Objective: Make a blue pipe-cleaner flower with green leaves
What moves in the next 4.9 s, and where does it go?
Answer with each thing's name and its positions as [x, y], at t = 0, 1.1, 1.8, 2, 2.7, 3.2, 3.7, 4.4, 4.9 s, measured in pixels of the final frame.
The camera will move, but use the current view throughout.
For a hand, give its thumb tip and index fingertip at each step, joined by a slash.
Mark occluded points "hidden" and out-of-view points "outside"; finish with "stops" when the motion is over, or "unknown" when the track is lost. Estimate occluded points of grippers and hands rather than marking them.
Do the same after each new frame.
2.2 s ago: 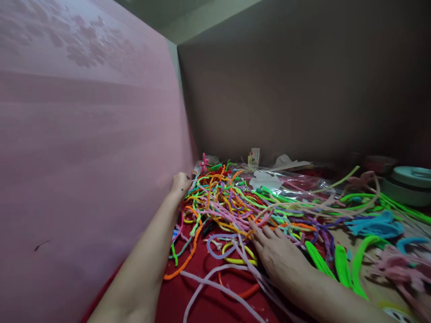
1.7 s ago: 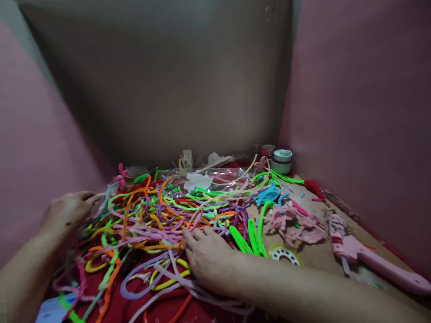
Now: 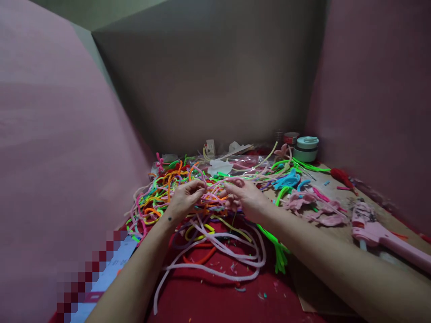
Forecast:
pink pipe cleaner: [214, 187] [243, 182] [246, 185] [236, 194] [225, 195] [216, 203] [298, 191] [275, 184] [231, 170]
left hand: [206, 191]/[208, 192] [217, 185]/[222, 187] [210, 184]/[212, 178] [233, 190]/[229, 175] [209, 184]/[211, 193] [210, 168]/[208, 181] [276, 177]/[273, 183] [275, 175]/[270, 179] [229, 175]/[229, 175]
right hand: [223, 185]/[220, 184] [271, 168]/[267, 169] [236, 205]/[236, 210] [232, 215]/[239, 231] [238, 198]/[236, 206] [221, 216]/[224, 225] [330, 200]/[328, 194] [283, 205]/[275, 188] [240, 186]/[241, 205]

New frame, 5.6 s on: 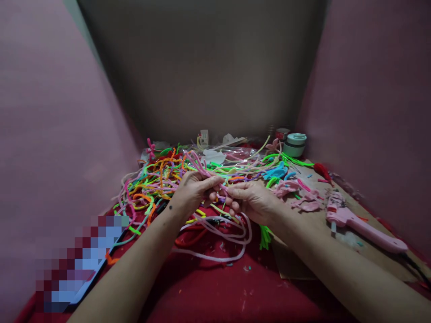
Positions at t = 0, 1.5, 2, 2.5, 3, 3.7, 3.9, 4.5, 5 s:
pink pipe cleaner: [207, 176] [220, 182] [221, 183] [222, 182] [225, 189] [226, 186] [230, 185] [227, 184] [224, 190]
left hand: [224, 178]/[223, 190] [230, 185]/[223, 196] [230, 188]/[225, 197] [227, 190]/[227, 193] [222, 202]/[221, 209] [228, 196]/[231, 197] [230, 197]/[226, 206] [225, 187]/[224, 195] [224, 188]/[221, 198]
right hand: [226, 190]/[226, 196] [223, 200]/[229, 204] [223, 196]/[227, 202] [226, 193]/[230, 198] [224, 201]/[230, 210] [230, 195]/[233, 205] [230, 199]/[233, 208] [231, 199]/[233, 207] [232, 195]/[223, 188]

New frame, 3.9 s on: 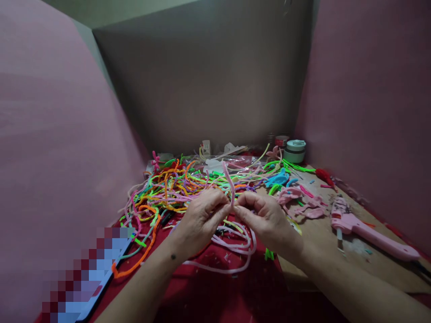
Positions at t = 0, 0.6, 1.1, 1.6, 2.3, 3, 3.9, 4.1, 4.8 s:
pink pipe cleaner: [232, 195] [229, 194] [227, 199] [228, 209] [226, 209] [231, 212] [228, 210] [228, 209] [230, 215]
left hand: [233, 206]/[229, 215] [228, 197]/[227, 205] [227, 198]/[224, 207] [227, 202]/[225, 210] [229, 202]/[226, 207] [233, 205]/[228, 210] [230, 194]/[222, 205] [232, 194]/[223, 206] [233, 198]/[224, 209]
right hand: [233, 209]/[236, 217] [233, 209]/[236, 216] [235, 205]/[226, 198] [228, 207]/[233, 223] [228, 207]/[233, 224] [229, 219]/[232, 231] [226, 213]/[225, 226] [227, 212]/[228, 226] [231, 207]/[230, 224]

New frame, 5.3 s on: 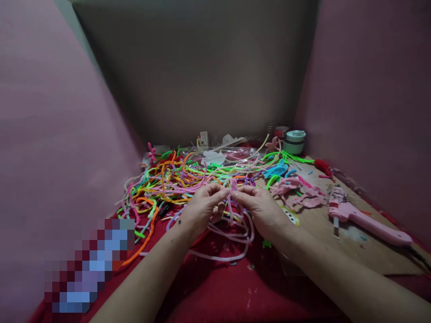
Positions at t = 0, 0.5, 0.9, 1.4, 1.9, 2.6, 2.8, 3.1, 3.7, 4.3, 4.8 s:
pink pipe cleaner: [232, 196] [235, 197] [243, 188] [241, 190] [234, 194] [238, 192] [236, 193] [236, 195] [234, 192] [237, 197] [238, 201]
left hand: [231, 189]/[227, 195] [237, 202]/[232, 208] [235, 197]/[235, 193] [238, 207]/[245, 208] [230, 204]/[231, 208] [234, 208]/[238, 207] [234, 204]/[233, 205] [231, 210]/[234, 213] [244, 200]/[242, 204] [239, 216]/[242, 217] [237, 222]/[235, 224]
right hand: [231, 192]/[231, 196] [232, 195]/[234, 196] [239, 188]/[243, 189] [240, 195]/[244, 197] [234, 199]/[235, 199] [233, 197]/[238, 205] [232, 197]/[236, 205] [232, 202]/[239, 210] [237, 190]/[239, 198] [236, 190]/[238, 194] [237, 190]/[243, 195]

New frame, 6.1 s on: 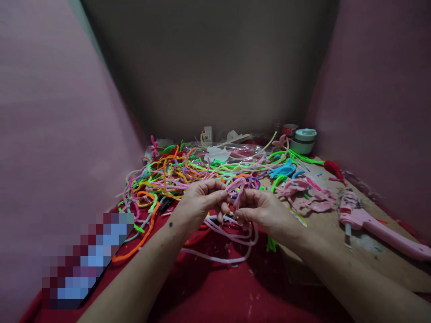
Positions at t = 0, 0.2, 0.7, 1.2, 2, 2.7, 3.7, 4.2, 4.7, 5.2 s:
pink pipe cleaner: [236, 188] [233, 181] [237, 188] [238, 191] [246, 199] [243, 198] [236, 197] [235, 202] stops
left hand: [232, 193]/[229, 195] [234, 195]/[231, 196] [241, 200]/[238, 201] [240, 202]/[239, 201] [241, 202]/[238, 207] [247, 204]/[243, 211] [239, 194]/[236, 199] [238, 194]/[234, 198] [241, 196]/[239, 204] [237, 193]/[235, 201]
right hand: [234, 214]/[239, 210] [237, 200]/[242, 197] [242, 194]/[247, 195] [240, 198]/[243, 202] [245, 186]/[247, 195] [242, 190]/[243, 193] [233, 200]/[235, 211] [233, 201]/[235, 215] [236, 202]/[236, 208] [236, 206]/[232, 213]

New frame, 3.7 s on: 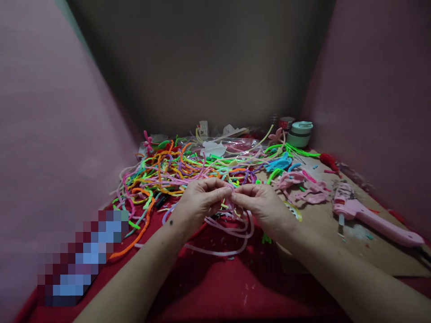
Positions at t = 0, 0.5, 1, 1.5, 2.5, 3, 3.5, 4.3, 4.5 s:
pink pipe cleaner: [231, 191] [230, 196] [232, 195] [230, 196] [231, 197] [226, 204] [223, 206] [227, 201] [228, 199]
left hand: [234, 188]/[231, 193] [233, 188]/[229, 192] [236, 190]/[234, 198] [231, 187]/[230, 195] [231, 198]/[232, 200] [225, 205]/[224, 211] [224, 211]/[223, 216] [232, 196]/[229, 204] [230, 191]/[228, 198]
right hand: [228, 194]/[230, 205] [228, 195]/[230, 209] [231, 196]/[231, 202] [232, 200]/[228, 207] [224, 204]/[229, 210] [221, 213]/[227, 214] [219, 220]/[221, 223] [221, 212]/[228, 221] [222, 209]/[228, 218]

